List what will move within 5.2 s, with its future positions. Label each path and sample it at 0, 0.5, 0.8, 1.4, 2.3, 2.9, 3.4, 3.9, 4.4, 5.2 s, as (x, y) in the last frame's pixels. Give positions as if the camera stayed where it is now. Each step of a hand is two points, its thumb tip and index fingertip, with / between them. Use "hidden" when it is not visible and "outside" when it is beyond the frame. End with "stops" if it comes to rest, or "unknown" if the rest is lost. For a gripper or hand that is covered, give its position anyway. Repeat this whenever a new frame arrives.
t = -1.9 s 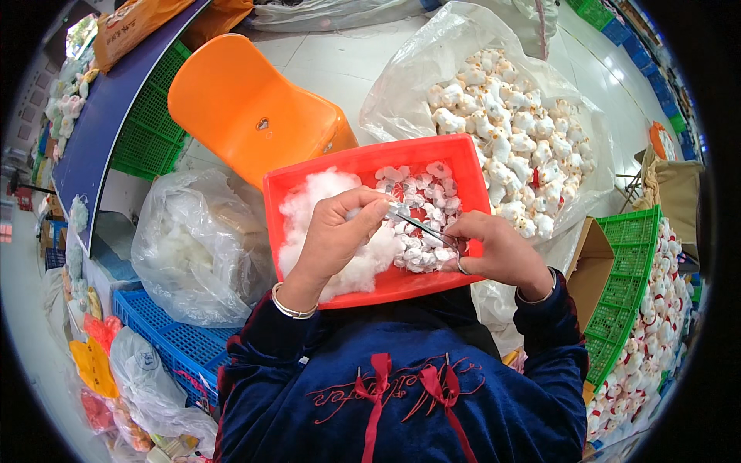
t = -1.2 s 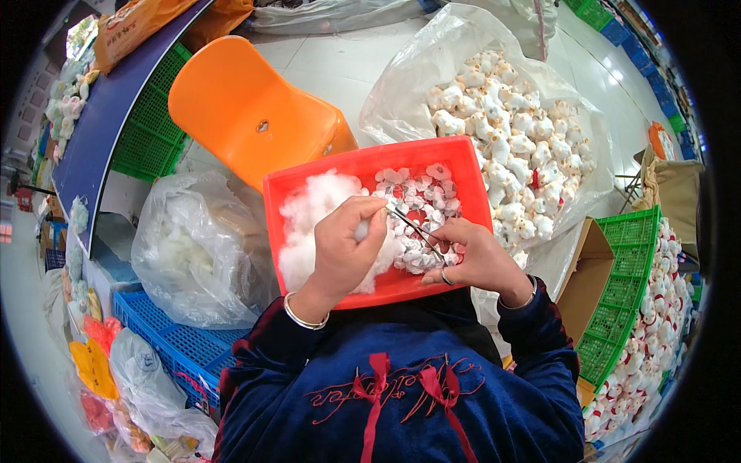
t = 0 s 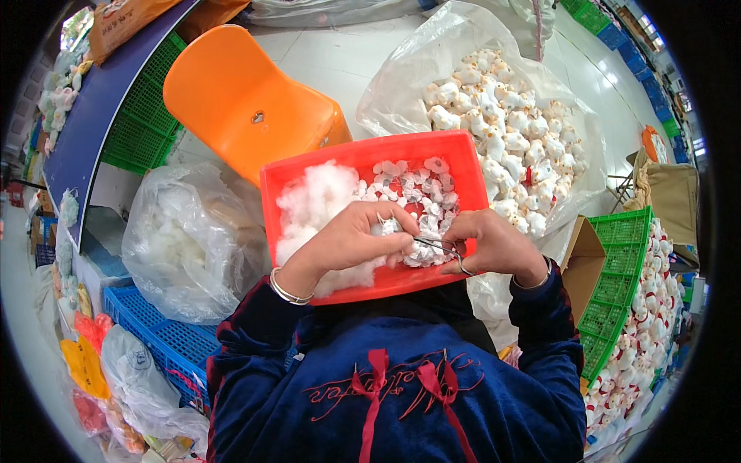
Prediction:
metal forceps: (438, 245) (430, 250) (439, 249) (446, 248) (444, 234) (435, 249) (428, 233) stops
small white fabric toy part: (408, 241) (387, 237) (402, 235) (409, 233) (398, 220) (386, 201) (391, 202) (386, 197) (390, 199) (393, 204)
tuft of white stuffing: (387, 227) (363, 230) (379, 236) (391, 236) hidden hidden hidden hidden hidden hidden
left hand: (405, 241)/(416, 229) (386, 244)/(388, 237) (393, 241)/(403, 233) (401, 232)/(415, 221) (395, 211)/(386, 231) (380, 197)/(384, 201) (385, 194)/(391, 201) (380, 192)/(388, 197) (383, 193)/(390, 198) (391, 202)/(397, 209)
right hand: (447, 270)/(449, 246) (455, 281)/(456, 260) (457, 280)/(460, 265) (470, 278)/(478, 267) (479, 255)/(480, 238) (450, 293)/(457, 262) (443, 276)/(450, 253) (440, 274)/(448, 251) (445, 273)/(454, 250) (436, 274)/(441, 253)

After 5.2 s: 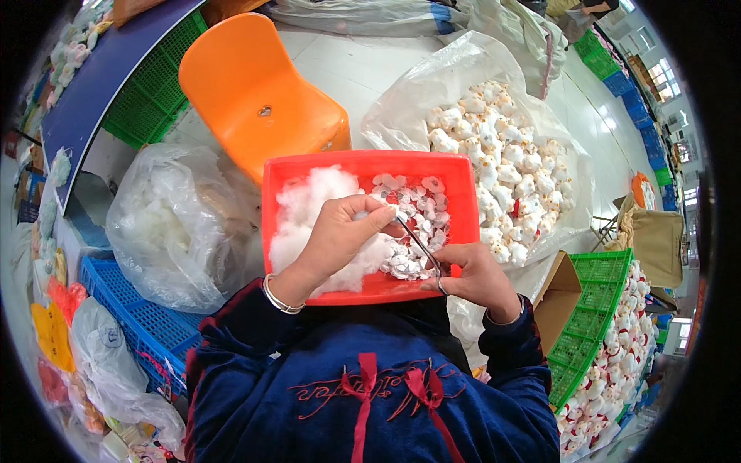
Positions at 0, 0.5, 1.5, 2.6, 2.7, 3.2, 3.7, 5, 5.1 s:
metal forceps: (421, 245) (421, 246) (426, 263) (431, 265) (439, 263) (435, 258) (418, 251) (436, 279) (432, 276)
small white fabric toy part: (394, 214) (388, 218) (389, 245) (401, 246) (386, 236) (393, 234) (369, 194) (394, 253) (391, 250)
tuft of white stuffing: hidden hidden (361, 226) (377, 234) (359, 222) (370, 227) (353, 229) (406, 271) (404, 266)
left hand: (392, 212)/(396, 219) (381, 213)/(386, 221) (385, 246)/(384, 244) (392, 245)/(396, 246) (377, 236)/(383, 232) (393, 238)/(394, 236) (354, 186)/(362, 185) (388, 259)/(394, 254) (385, 256)/(392, 251)
right hand: (424, 287)/(431, 268) (428, 287)/(436, 265) (432, 308)/(437, 280) (442, 300)/(459, 282) (448, 301)/(464, 281) (448, 293)/(468, 278) (428, 300)/(431, 271) (451, 310)/(459, 289) (446, 313)/(453, 292)

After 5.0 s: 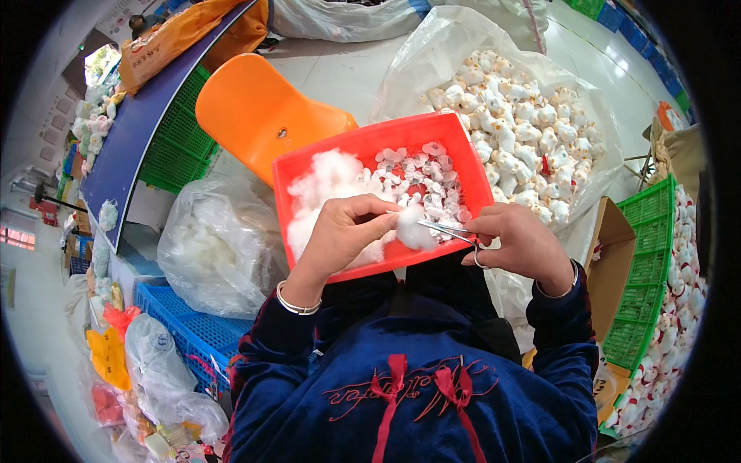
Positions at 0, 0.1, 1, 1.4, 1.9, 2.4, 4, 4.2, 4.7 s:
metal forceps: (447, 231) (444, 230) (428, 216) (429, 211) (430, 216) (430, 201) (420, 200) (420, 197) (425, 190)
small white fabric toy part: (396, 213) (394, 211) (374, 199) (376, 204) (384, 205) (369, 195) (362, 190) (370, 192) (362, 187)
tuft of white stuffing: (415, 229) (413, 226) (390, 205) (401, 215) (401, 225) (396, 209) (380, 194) (391, 196) (380, 194)
left hand: (391, 219)/(398, 214) (389, 218)/(396, 213) (366, 203)/(375, 196) (373, 209)/(377, 202) (381, 207)/(387, 207) (373, 196)/(374, 195) (361, 190)/(365, 189) (368, 192)/(375, 190) (360, 188)/(365, 190)
right hand: (471, 262)/(474, 238) (467, 266)/(470, 242) (457, 237)/(450, 215) (462, 234)/(453, 211) (456, 239)/(451, 215) (469, 231)/(457, 193) (457, 225)/(445, 180) (456, 222)/(446, 191) (462, 219)/(449, 174)

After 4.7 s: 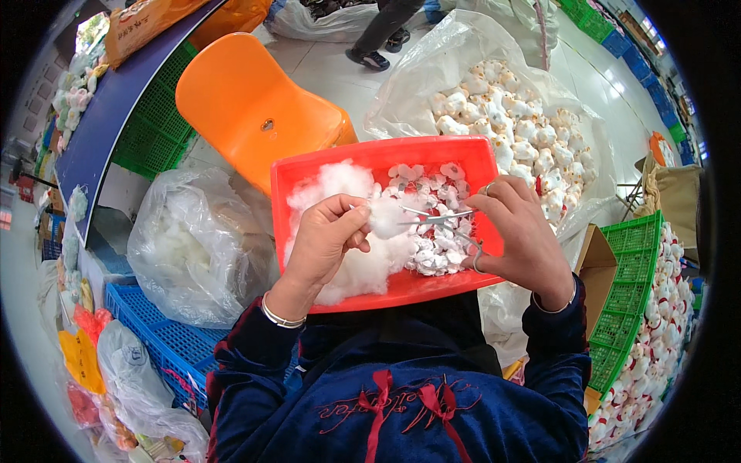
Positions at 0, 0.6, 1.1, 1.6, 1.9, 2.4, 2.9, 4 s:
metal forceps: (438, 220) (433, 236) (437, 230) (442, 214) (416, 229) (428, 238) (428, 230) (456, 203)
small white fabric toy part: (366, 208) (381, 227) (374, 217) (362, 217) (365, 218) (380, 226) (373, 216) (354, 223)
tuft of white stuffing: (387, 219) (397, 230) (392, 221) (385, 222) (387, 227) (393, 233) (385, 220) (371, 231)
left hand: (364, 210)/(370, 212) (383, 227)/(387, 224) (374, 219)/(380, 214) (364, 226)/(367, 212) (371, 226)/(373, 214) (376, 227)/(385, 219) (368, 218)/(373, 215) (354, 225)/(359, 218)
right hand: (472, 254)/(467, 207) (462, 263)/(452, 234) (464, 256)/(459, 228) (471, 256)/(467, 211) (457, 259)/(450, 228) (456, 264)/(448, 238) (462, 254)/(457, 226) (477, 243)/(477, 215)

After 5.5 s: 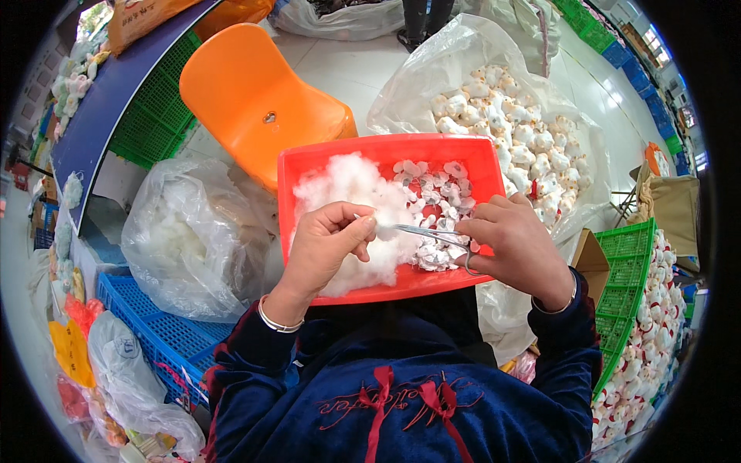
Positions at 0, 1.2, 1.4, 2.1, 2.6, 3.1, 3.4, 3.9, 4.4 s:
metal forceps: (431, 233) (443, 229) (434, 239) (413, 240) (423, 246) (420, 234) (416, 240) (419, 238) (423, 228)
small white fabric toy part: (370, 219) (362, 230) (366, 228) (363, 229) (373, 236) (366, 229) (375, 238) (362, 226) (351, 223)
tuft of white stuffing: (386, 227) (387, 227) (386, 231) (381, 236) (386, 238) (381, 235) (378, 233) (373, 230) (366, 227)
left hand: (368, 219)/(374, 216) (362, 230)/(368, 226) (364, 228)/(372, 225) (365, 231)/(370, 229) (376, 241)/(382, 233) (372, 237)/(375, 223) (369, 235)/(375, 229) (357, 225)/(363, 219) (354, 223)/(359, 219)
right hand: (465, 263)/(460, 235) (474, 256)/(475, 229) (467, 261)/(465, 238) (461, 258)/(449, 214) (459, 271)/(451, 243) (463, 258)/(453, 234) (454, 262)/(444, 237) (444, 269)/(436, 233) (460, 260)/(453, 212)

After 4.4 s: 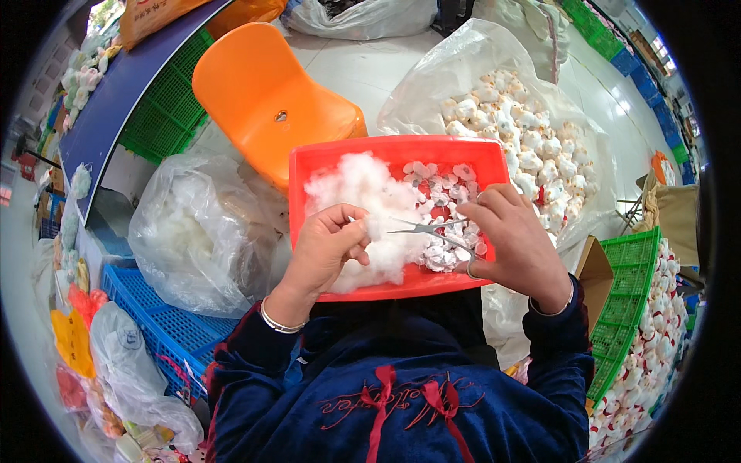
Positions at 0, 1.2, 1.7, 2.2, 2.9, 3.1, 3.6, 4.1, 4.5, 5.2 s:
metal forceps: (431, 228) (405, 233) (428, 243) (426, 243) (418, 245) (423, 234) (418, 241) (396, 243) (415, 242) (419, 230)
small white fabric toy part: (360, 221) hidden (375, 219) (375, 237) (375, 232) (366, 224) (378, 223) (376, 215) (374, 209) (370, 220)
tuft of white stuffing: (375, 226) hidden (388, 223) (384, 240) hidden hidden hidden hidden hidden hidden
left hand: (363, 221)/(368, 218) (393, 232)/(394, 220) (368, 219)/(377, 213) (378, 234)/(383, 234) (375, 228)/(381, 226) (359, 217)/(367, 218) (377, 223)/(385, 216) (382, 223)/(380, 211) (366, 218)/(371, 202) (372, 230)/(378, 211)
right hand: (467, 261)/(461, 213) (390, 265)/(391, 269) (449, 278)/(449, 252) (467, 273)/(456, 237) (452, 277)/(445, 248) (457, 262)/(453, 219) (445, 277)/(449, 255) (387, 282)/(385, 282) (415, 291)/(422, 271) (450, 264)/(450, 228)

